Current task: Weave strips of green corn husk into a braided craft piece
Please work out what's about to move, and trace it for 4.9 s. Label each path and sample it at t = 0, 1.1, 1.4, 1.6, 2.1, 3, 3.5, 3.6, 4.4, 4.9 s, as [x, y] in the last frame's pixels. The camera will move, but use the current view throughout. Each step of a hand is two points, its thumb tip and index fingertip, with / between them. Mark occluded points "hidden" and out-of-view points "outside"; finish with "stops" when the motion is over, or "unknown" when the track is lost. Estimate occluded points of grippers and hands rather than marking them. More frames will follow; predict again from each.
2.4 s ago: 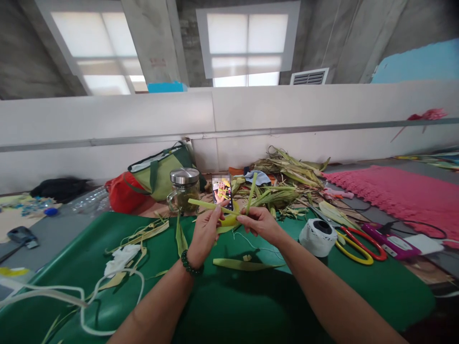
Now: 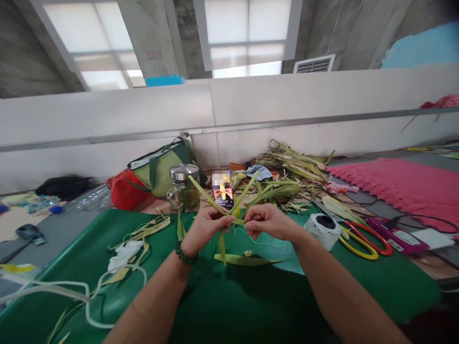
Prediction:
left hand: [239, 219]/[233, 218] [246, 223]/[244, 229] [243, 219]/[240, 224] [243, 222]/[238, 227] [241, 228]/[237, 204] [243, 232]/[236, 205] [239, 234]/[241, 210] [239, 230]/[241, 208] [244, 224]/[237, 223] [242, 218]/[234, 218]
right hand: [243, 227]/[247, 226] [242, 212]/[243, 215] [236, 221]/[237, 225] [239, 228]/[242, 234] [232, 233]/[232, 218] [241, 228]/[244, 220] [241, 224]/[241, 216] [242, 220]/[240, 216] [238, 215]/[244, 221] [234, 225]/[238, 232]

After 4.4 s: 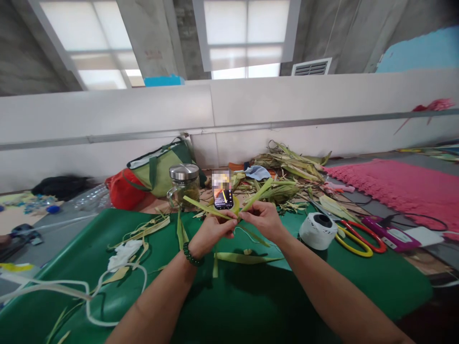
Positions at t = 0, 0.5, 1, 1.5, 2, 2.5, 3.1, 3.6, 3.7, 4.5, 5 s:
woven green corn husk strips: [236, 217] [233, 216] [232, 216] [233, 214] [228, 218] [234, 215] [234, 216] [230, 209] [230, 209] [232, 209] [239, 218]
left hand: [243, 223]/[237, 221] [242, 216]/[234, 217] [233, 205]/[232, 215] [238, 215]/[234, 215] [241, 231]/[241, 234] [239, 213]/[239, 218] [242, 217]/[239, 218] [235, 211]/[230, 207] [234, 209]/[229, 206] [234, 208]/[231, 207] [246, 232]/[242, 237]
right hand: [238, 214]/[243, 219] [233, 224]/[238, 230] [236, 222]/[241, 229] [237, 221]/[241, 227] [232, 224]/[231, 220] [244, 209]/[241, 214] [253, 198]/[254, 212] [225, 226]/[231, 237] [224, 227]/[229, 239] [237, 210]/[241, 211] [230, 223]/[232, 213]

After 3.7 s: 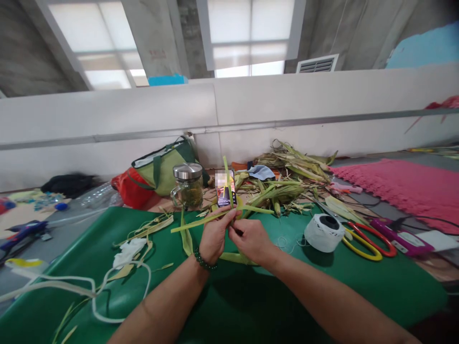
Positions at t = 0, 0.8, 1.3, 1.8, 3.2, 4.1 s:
woven green corn husk strips: [234, 208] [236, 209] [243, 218] [232, 218] [239, 216] [237, 221]
left hand: [238, 209]/[233, 206] [239, 208]/[235, 206] [250, 232]/[246, 238] [232, 201]/[233, 216] [244, 221]/[245, 213] [241, 218]/[240, 215]
right hand: [227, 226]/[233, 239] [242, 210]/[245, 211] [234, 222]/[236, 212] [238, 225]/[236, 225] [238, 219]/[241, 225] [244, 230]/[239, 235]

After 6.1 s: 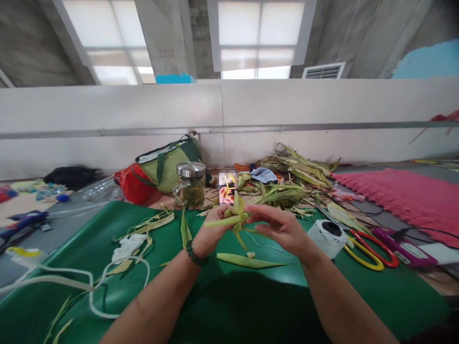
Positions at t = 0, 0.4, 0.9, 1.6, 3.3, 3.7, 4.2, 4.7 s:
woven green corn husk strips: [239, 218] [239, 221] [241, 225] [240, 222] [239, 220] [248, 229] [237, 212] [239, 215]
left hand: [249, 217]/[242, 214] [249, 221]/[243, 220] [249, 229]/[243, 231] [241, 229]/[243, 231] [258, 235]/[253, 241] unknown
right hand: [255, 228]/[245, 213] [249, 234]/[236, 237] [244, 235]/[243, 241] [248, 228]/[254, 238] [226, 199]/[222, 203] [227, 199]/[226, 206] [238, 199]/[243, 206] [246, 196]/[253, 206]

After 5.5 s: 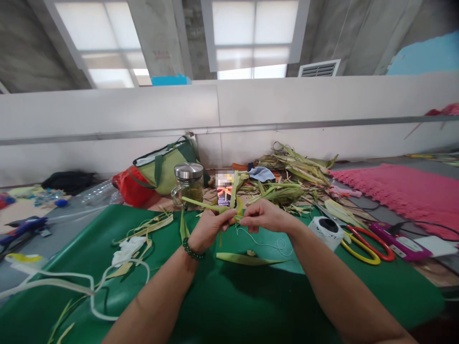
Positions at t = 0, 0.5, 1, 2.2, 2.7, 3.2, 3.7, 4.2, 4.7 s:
left hand: [239, 209]/[231, 220] [234, 205]/[232, 206] [235, 206]/[230, 203] [239, 208]/[236, 216] [243, 216]/[244, 220] [244, 221]/[245, 220] [237, 201]/[235, 203] [236, 204]/[236, 208] [242, 212]/[241, 211]
right hand: [239, 223]/[248, 231] [252, 204]/[253, 209] [231, 220]/[237, 230] [243, 199]/[243, 204] [243, 203]/[244, 205] [247, 194]/[246, 193] [234, 214]/[234, 222] [238, 207]/[241, 216] [236, 208]/[237, 221]

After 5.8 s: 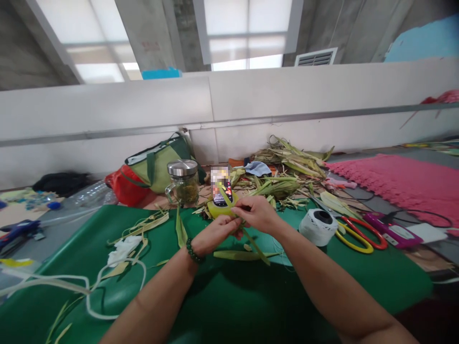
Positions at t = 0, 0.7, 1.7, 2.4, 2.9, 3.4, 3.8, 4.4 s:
woven green corn husk strips: [236, 214] [231, 209] [230, 213] [229, 211] [224, 203] [224, 205] [223, 204] [225, 210]
left hand: [247, 221]/[243, 234] [237, 209]/[235, 219] [236, 212]/[227, 225] [238, 216]/[233, 220] [227, 201]/[226, 203] [230, 203]/[229, 203] [226, 202]/[226, 205] [233, 210]/[228, 220]
right hand: [233, 209]/[237, 217] [231, 201]/[241, 213] [232, 223]/[245, 228] [235, 219]/[244, 227] [222, 215]/[234, 227] [216, 222]/[222, 236] [214, 224]/[223, 238] [233, 216]/[236, 224]

